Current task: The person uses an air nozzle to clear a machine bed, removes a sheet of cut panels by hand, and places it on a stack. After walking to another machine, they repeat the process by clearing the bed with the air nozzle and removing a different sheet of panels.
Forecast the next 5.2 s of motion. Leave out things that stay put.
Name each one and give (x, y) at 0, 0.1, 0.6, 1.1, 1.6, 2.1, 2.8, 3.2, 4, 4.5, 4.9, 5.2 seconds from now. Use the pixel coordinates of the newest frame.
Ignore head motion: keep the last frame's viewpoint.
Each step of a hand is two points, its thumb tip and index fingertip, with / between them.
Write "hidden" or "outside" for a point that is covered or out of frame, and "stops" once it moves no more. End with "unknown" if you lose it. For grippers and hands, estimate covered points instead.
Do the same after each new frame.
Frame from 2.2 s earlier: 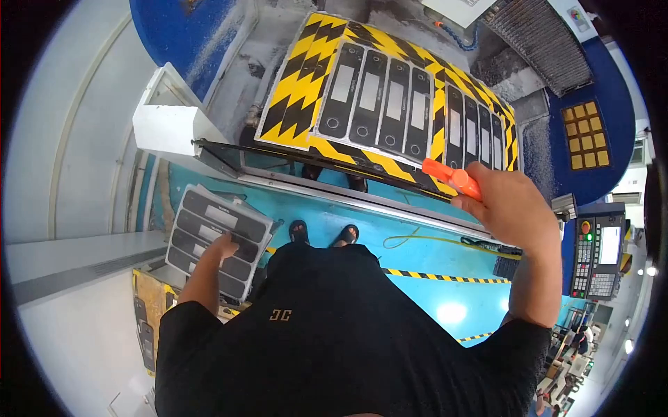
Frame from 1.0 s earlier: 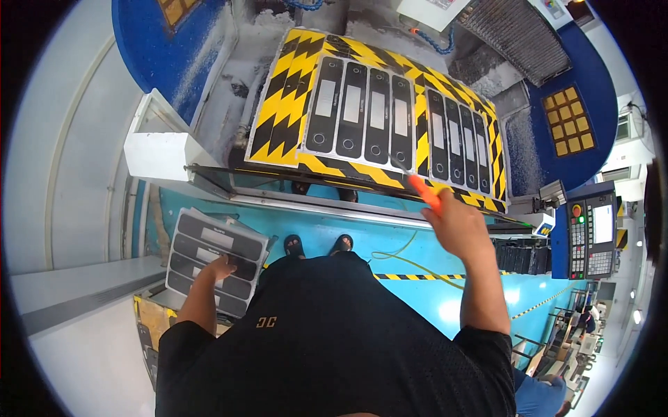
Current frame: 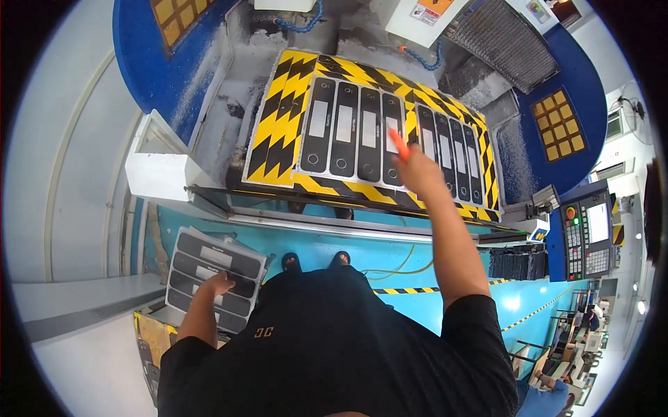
orange air blow gun: (399, 145) (369, 137) (354, 123) (418, 139) (373, 230) (452, 154) (455, 224) (460, 212) (438, 211) (449, 237) (464, 204) (463, 243)
clear sheet of four black panels: (356, 130) (356, 130) (356, 130) (356, 130) (356, 130) (356, 130) (356, 130) (356, 130) (356, 130) (356, 130) (355, 127) (401, 153)
left hand: (234, 283)/(226, 280) (235, 284)/(227, 279) (235, 283)/(227, 277) (234, 286)/(223, 275) (236, 282)/(232, 280) (305, 162)/(305, 159) (285, 154)/(284, 157) (281, 155)/(281, 157) (281, 156)/(284, 160) (282, 160)/(284, 158) (303, 140)/(299, 133) (305, 225)/(308, 214)
right hand: (392, 159)/(408, 157) (373, 155)/(391, 152) (352, 138)/(372, 134) (411, 149)/(427, 150) (383, 247)/(395, 230) (449, 168)/(459, 168) (456, 237)/(465, 228) (461, 228)/(468, 220) (443, 224)/(450, 213) (453, 252)/(461, 240) (465, 217)/(471, 206) (455, 250)/(460, 228)

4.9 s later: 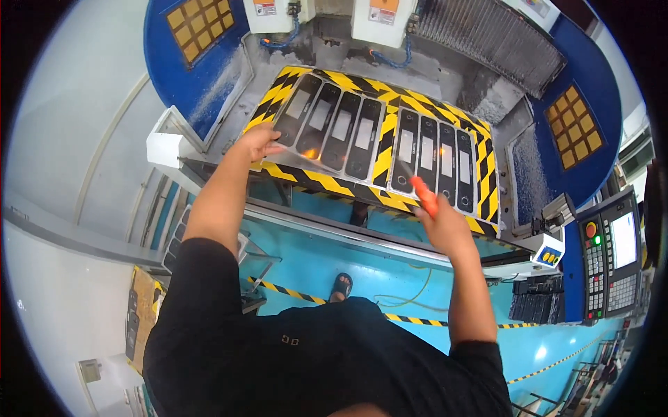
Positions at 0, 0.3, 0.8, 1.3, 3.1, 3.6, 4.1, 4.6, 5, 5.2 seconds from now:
orange air blow gun: (425, 196) (418, 240) (242, 365) (282, 311) (508, 242) (460, 216) (496, 196) (466, 171) (427, 152) (440, 146)
clear sheet of four black panels: (330, 125) (310, 122) (122, 326) (191, 340) hidden hidden hidden hidden hidden hidden
left hand: (279, 133)/(280, 128) (228, 175)/(232, 168) (121, 356)/(116, 340) (213, 380)/(211, 379) (272, 270)/(275, 268) (277, 259)/(278, 256) (271, 263)/(273, 261) (270, 268)/(272, 264) (272, 263)/(273, 258) (272, 262)/(274, 258)
right hand: (422, 209)/(436, 201) (405, 246)/(417, 222) (247, 365)/(242, 349) (282, 326)/(290, 311) (506, 256)/(520, 252) (463, 235)/(478, 227) (478, 204)/(492, 204) (453, 184)/(467, 186) (427, 165)/(443, 168) (435, 158)/(450, 161)

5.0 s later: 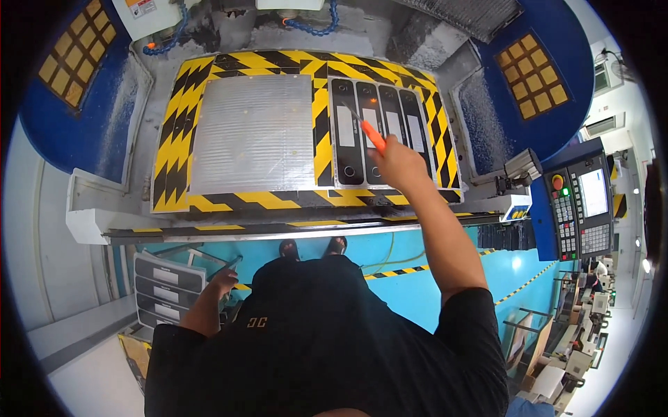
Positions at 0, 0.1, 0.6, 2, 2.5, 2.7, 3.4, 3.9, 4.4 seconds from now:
orange air blow gun: (374, 136) (387, 124) (414, 207) (458, 148) (465, 180) (469, 231) (449, 197) (488, 216) (409, 280)
clear sheet of four black panels: (380, 131) (380, 131) (380, 131) (380, 131) (380, 131) (380, 131) (380, 131) (384, 134) (333, 223)
left hand: (238, 282)/(237, 275) (237, 281)/(237, 275) (235, 288)/(235, 284) (343, 170)/(338, 175) (324, 166)/(324, 172) (324, 168)/(322, 174) (308, 172)/(313, 172) (346, 162)/(342, 158) (238, 337)/(230, 313)
right hand: (377, 152)/(395, 150) (384, 140)/(400, 139) (423, 213)/(438, 205) (458, 161)/(465, 158) (469, 194)/(475, 189) (476, 242)/(482, 231) (456, 212)/(461, 200) (485, 231)/(489, 222) (402, 288)/(402, 272)

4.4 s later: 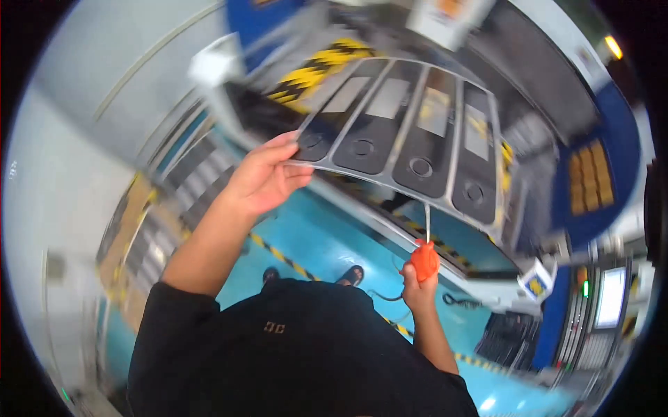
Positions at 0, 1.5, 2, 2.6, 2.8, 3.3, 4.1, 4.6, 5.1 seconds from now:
orange air blow gun: (424, 261) (299, 255) (460, 127) (380, 84) (370, 100) (396, 155) (494, 233) (450, 185) (425, 143)
clear sheet of four black panels: (409, 125) (152, 229) (152, 229) (152, 229) (152, 229) hidden hidden hidden hidden
left hand: (290, 144)/(300, 131) (227, 186)/(228, 183) (234, 203)/(224, 190) (231, 209)/(223, 194) (229, 210)/(221, 194) stops
right hand: (414, 264)/(422, 250) (298, 267)/(312, 258) (444, 136)/(452, 143) (380, 90)/(389, 96) (372, 109)/(384, 109) (406, 168)/(417, 159) (488, 244)/(501, 247) (443, 194)/(457, 196) (429, 153)/(444, 160)

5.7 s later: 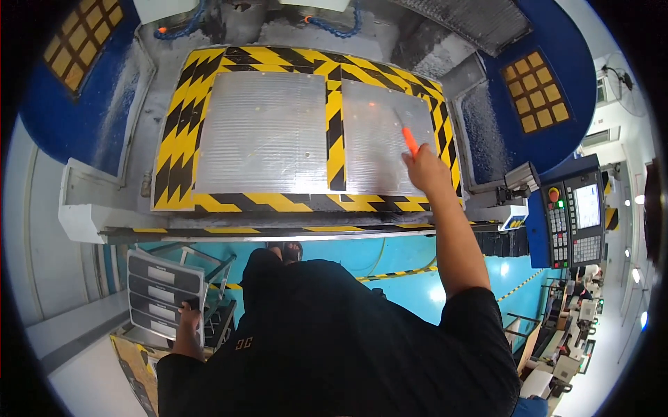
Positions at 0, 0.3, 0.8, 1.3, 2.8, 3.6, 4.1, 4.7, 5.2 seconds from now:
orange air blow gun: (410, 142) (439, 195) (434, 144) (453, 231) (303, 149) (296, 238) (439, 229) (310, 148) (463, 148)
left hand: (199, 314)/(183, 300) (198, 313)/(183, 300) (196, 318)/(186, 300) (197, 315)/(185, 300) (199, 312)/(183, 299) (199, 313)/(182, 299) (193, 317)/(191, 302) (199, 309)/(184, 298) (195, 319)/(194, 313)
right hand: (404, 158)/(421, 159) (431, 208)/(447, 207) (426, 156)/(442, 160) (449, 248)/(464, 244) (310, 165)/(328, 156) (311, 254)/(320, 233) (441, 246)/(456, 239) (320, 167)/(333, 156) (456, 166)/(450, 174)

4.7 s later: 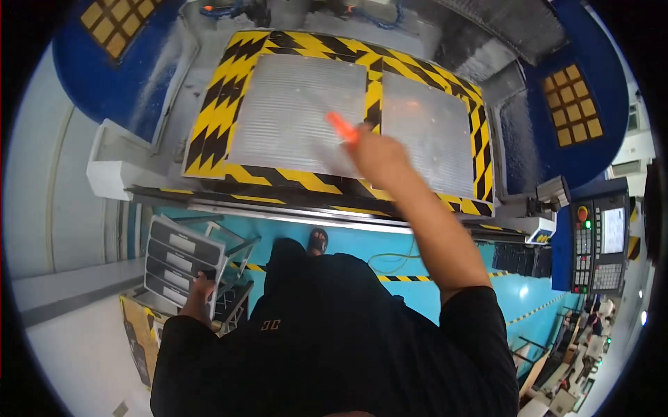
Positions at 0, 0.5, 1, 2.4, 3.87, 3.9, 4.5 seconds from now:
orange air blow gun: (343, 128) (494, 144) (452, 170) (490, 253) hidden hidden hidden
left hand: (212, 283)/(198, 271) (206, 292)/(206, 287) (189, 290)/(188, 284) (213, 309)/(211, 305) (190, 315)/(190, 307) (189, 315)/(190, 306) (218, 311)/(218, 310)
right hand: (352, 149)/(365, 140) (486, 160)/(479, 169) (431, 186)/(432, 179) (231, 228)/(232, 224) (219, 232)/(223, 222) (217, 231)/(222, 222) (221, 229)/(226, 227)

